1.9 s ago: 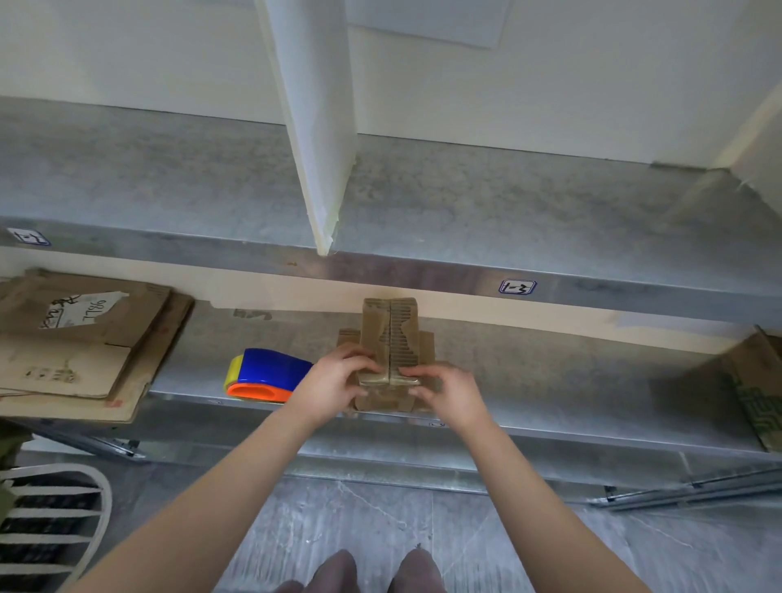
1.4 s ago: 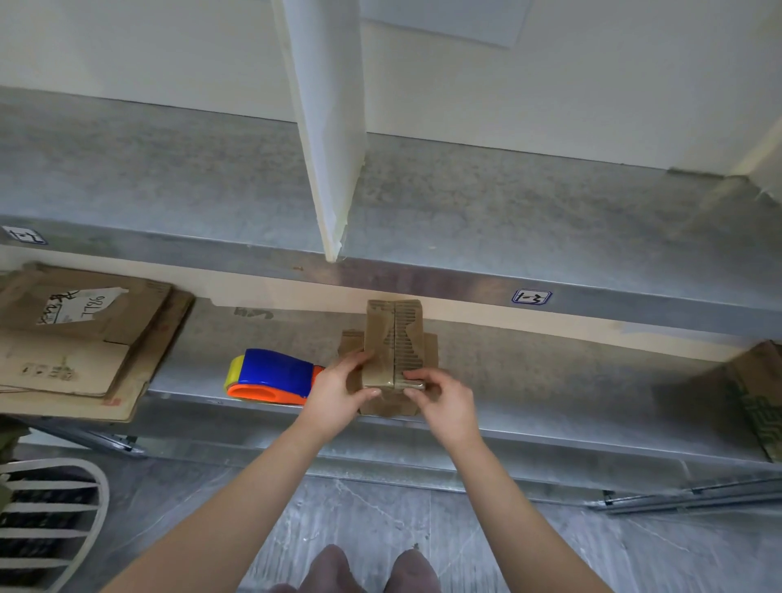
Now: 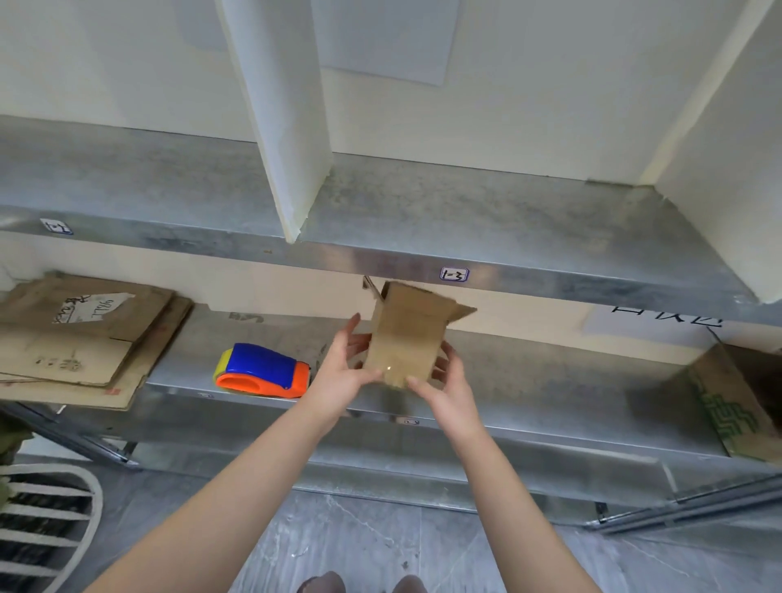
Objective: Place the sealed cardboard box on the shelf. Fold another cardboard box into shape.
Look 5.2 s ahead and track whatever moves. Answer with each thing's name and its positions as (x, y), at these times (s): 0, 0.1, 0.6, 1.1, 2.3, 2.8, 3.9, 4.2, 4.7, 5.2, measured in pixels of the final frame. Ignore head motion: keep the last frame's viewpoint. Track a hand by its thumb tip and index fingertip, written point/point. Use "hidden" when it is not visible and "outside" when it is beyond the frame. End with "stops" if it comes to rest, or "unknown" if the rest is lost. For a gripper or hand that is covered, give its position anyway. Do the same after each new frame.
small plain cardboard box: (408, 333) (410, 340) (390, 368) (430, 358) (716, 394) (727, 397) (699, 386) stops
left hand: (384, 369)/(364, 318) (388, 381)/(372, 336) (365, 416)/(361, 398) (357, 407)/(362, 367) (697, 437)/(672, 410) (702, 431)/(703, 405) (435, 440)/(446, 395) (215, 428)/(232, 382) outside outside
right hand: (406, 378)/(431, 348) (411, 394)/(430, 352) (388, 423)/(401, 398) (414, 413)/(440, 393) (717, 443)/(737, 426) (717, 435)/(732, 432) (465, 451)/(479, 405) (250, 439)/(270, 393) (47, 380)/(67, 347) (87, 354)/(116, 331)

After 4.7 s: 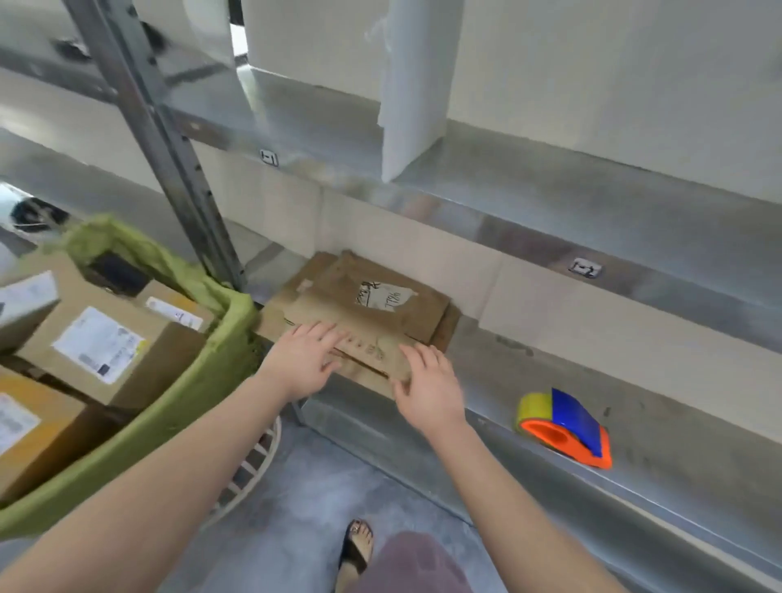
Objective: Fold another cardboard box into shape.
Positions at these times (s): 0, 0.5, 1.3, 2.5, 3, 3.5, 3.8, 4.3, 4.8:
cardboard box with white 7786 label: (369, 312) (367, 316) (376, 318) (730, 481) (756, 508) (712, 523) (717, 543) (720, 551) (733, 538)
left hand: (342, 356)/(348, 321) (310, 305)/(306, 281) (327, 305)/(333, 269) (682, 477)/(661, 396) (734, 508)/(696, 427) (703, 532)/(669, 460) (713, 549)/(658, 470) (698, 509)/(665, 450) (731, 518)/(694, 451)
right hand: (395, 375)/(405, 344) (390, 345)/(409, 327) (405, 340)/(443, 320) outside outside outside outside outside outside

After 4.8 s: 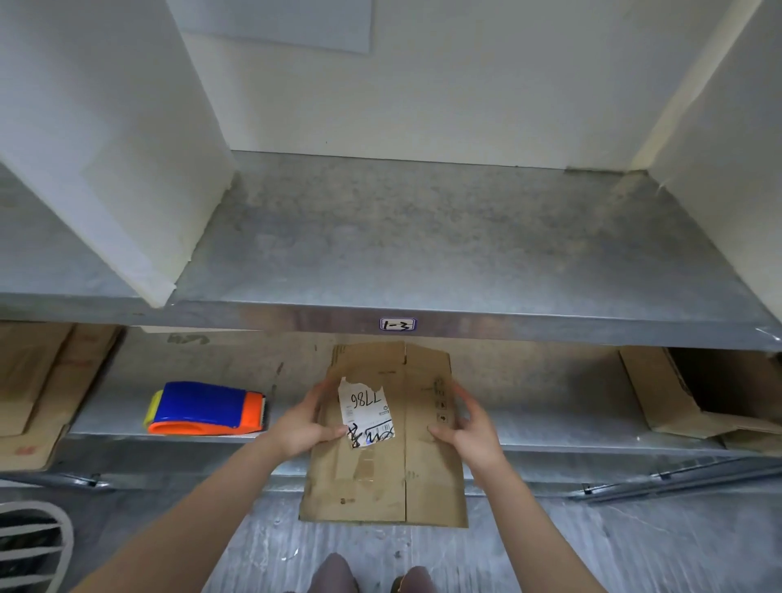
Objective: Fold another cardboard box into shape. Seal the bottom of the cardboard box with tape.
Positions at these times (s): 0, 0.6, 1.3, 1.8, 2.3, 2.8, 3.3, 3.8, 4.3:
cardboard box with white 7786 label: (387, 434) (405, 355) (399, 381) (409, 381) (409, 390) (418, 393) (403, 378) (395, 378) (414, 376)
left hand: (348, 429)/(333, 379) (364, 368)/(357, 344) (357, 385)/(365, 353) (378, 377)/(354, 309) (378, 386)/(378, 338) (393, 404)/(389, 351) (374, 377)/(374, 343) (369, 369)/(366, 326) (220, 417)/(224, 372)
right hand: (431, 433)/(448, 382) (445, 381)/(460, 335) (430, 388)/(457, 350) (455, 367)/(475, 341) (451, 388)/(452, 348) (457, 386)/(461, 351) (437, 373)/(441, 342) (440, 364)/(442, 335) (253, 420)/(251, 381)

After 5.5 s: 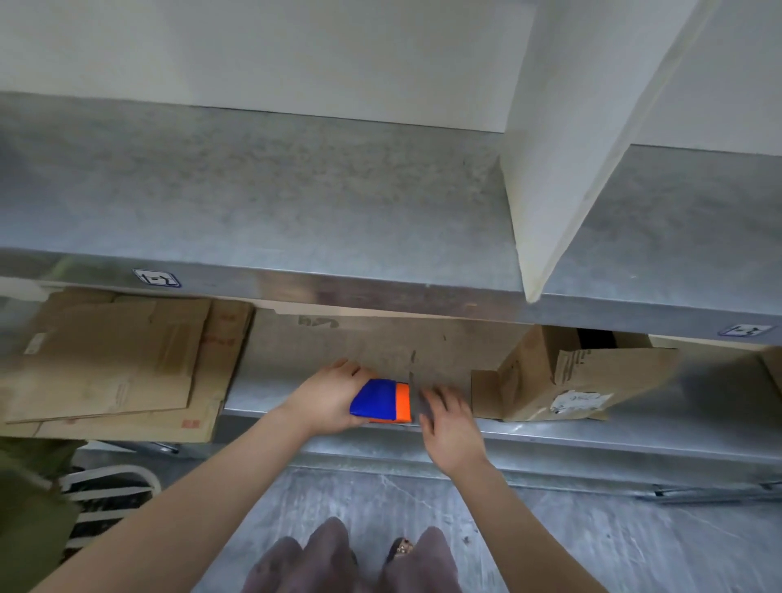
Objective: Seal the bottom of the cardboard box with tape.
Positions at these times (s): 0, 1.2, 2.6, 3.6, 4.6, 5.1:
blue and orange tape dispenser: (376, 401) (383, 413) (435, 465) (605, 453) (625, 494) (666, 518)
left hand: (372, 410)/(375, 377) (377, 430)/(383, 392) (416, 457)/(436, 397) (580, 437)/(561, 386) (592, 484)/(575, 414) (622, 510)/(605, 426)
right hand: (425, 408)/(427, 382) (425, 423)/(422, 387) (439, 425)/(433, 421) (547, 492)/(545, 443) (589, 455)/(581, 442) (598, 451)/(598, 436)

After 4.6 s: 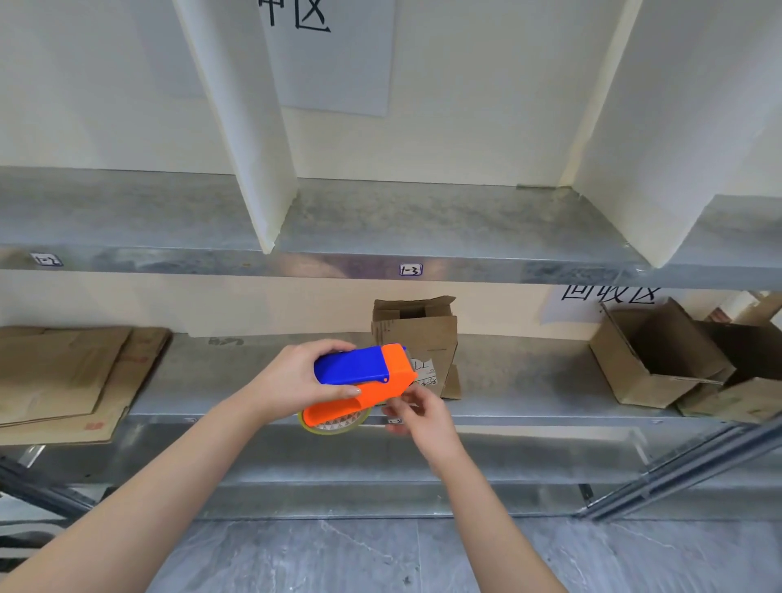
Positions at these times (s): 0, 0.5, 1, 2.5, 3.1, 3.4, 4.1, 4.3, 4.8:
cardboard box with white 7786 label: (418, 342) (418, 342) (418, 342) (418, 342) (418, 342) (418, 342) (414, 355) stops
blue and orange tape dispenser: (357, 381) (365, 383) (326, 387) (372, 304) (372, 312) (372, 311) (370, 314) (373, 312) (358, 310)
left hand: (358, 392)/(356, 351) (364, 399)/(365, 351) (319, 414)/(328, 355) (370, 312)/(370, 297) (371, 326)/(370, 313) (376, 317)/(371, 303) (365, 334)/(367, 312) (368, 332)/(380, 298) (354, 332)/(357, 302)
right hand: (393, 396)/(391, 388) (403, 394)/(405, 384) (454, 377)/(451, 378) (511, 302)/(508, 305) (487, 327)/(483, 330) (459, 330)/(456, 332) (435, 335)/(438, 309) (430, 347)/(437, 309) (428, 341)/(436, 306)

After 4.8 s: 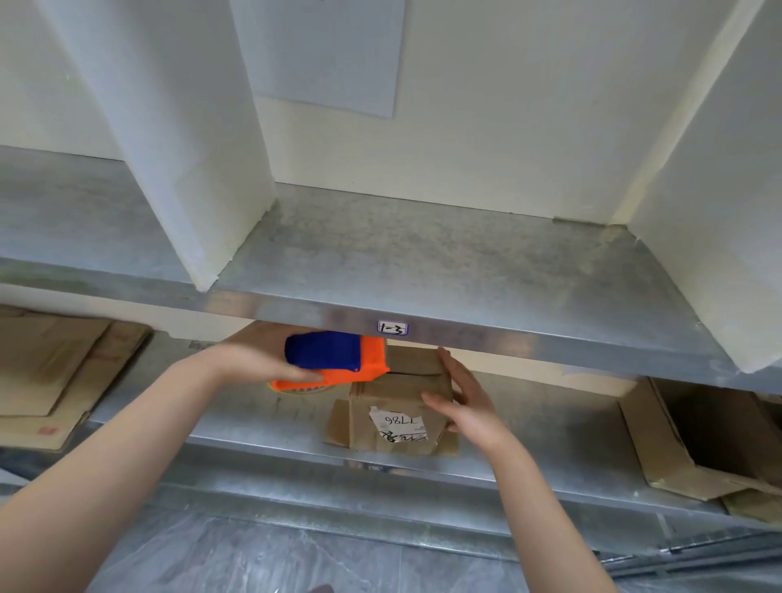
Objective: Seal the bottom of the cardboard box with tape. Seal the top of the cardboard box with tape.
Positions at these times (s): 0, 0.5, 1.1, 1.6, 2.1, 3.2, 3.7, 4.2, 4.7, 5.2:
blue and orange tape dispenser: (330, 358) (272, 349) (276, 372) (302, 372) (300, 383) (283, 407) (253, 403) stops
left hand: (325, 381)/(335, 343) (268, 371)/(277, 340) (270, 384)/(297, 338) (295, 389)/(313, 341) (302, 397)/(321, 354) (283, 422)/(297, 379) (372, 386)/(382, 350) (374, 383)/(357, 340) (366, 427)/(369, 350) (395, 432)/(381, 378)
right hand: (420, 393)/(437, 349) (418, 390)/(435, 353) (417, 393)/(432, 353) (416, 388)/(433, 351) (415, 388)/(434, 354) (415, 389)/(434, 357) (421, 384)/(420, 355) (416, 390)/(434, 354) (422, 401)/(420, 361) (398, 409)/(419, 370)

